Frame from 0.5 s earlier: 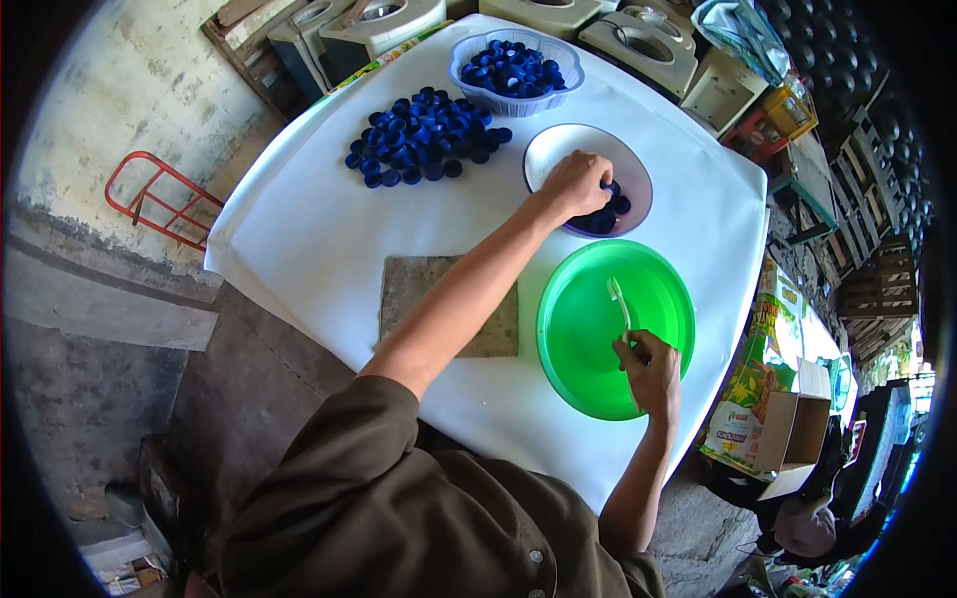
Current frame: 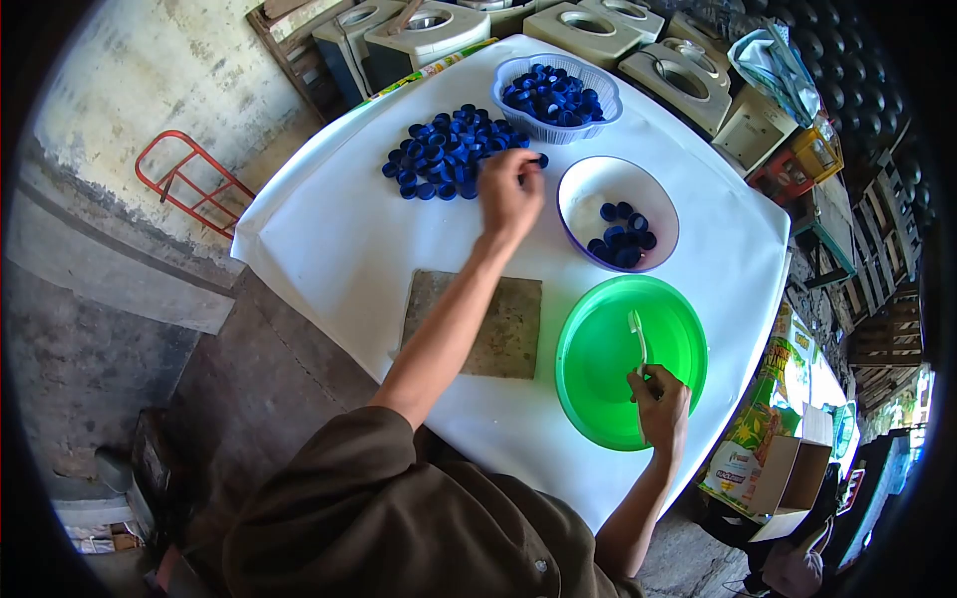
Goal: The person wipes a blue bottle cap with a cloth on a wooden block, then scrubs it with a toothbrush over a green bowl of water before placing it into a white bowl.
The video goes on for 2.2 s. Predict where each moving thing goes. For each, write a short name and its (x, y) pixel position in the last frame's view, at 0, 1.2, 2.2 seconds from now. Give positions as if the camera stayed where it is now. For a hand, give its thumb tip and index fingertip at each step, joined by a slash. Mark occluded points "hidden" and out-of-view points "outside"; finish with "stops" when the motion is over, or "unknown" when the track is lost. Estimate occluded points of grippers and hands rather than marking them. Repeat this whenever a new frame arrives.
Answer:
white toothbrush: (641, 345) (640, 360) (639, 366)
left hand: (537, 172)/(535, 158) (613, 353)/(626, 333) (607, 358)/(623, 342)
right hand: (633, 378)/(640, 372) (629, 379)/(638, 384) (633, 376)/(638, 391)

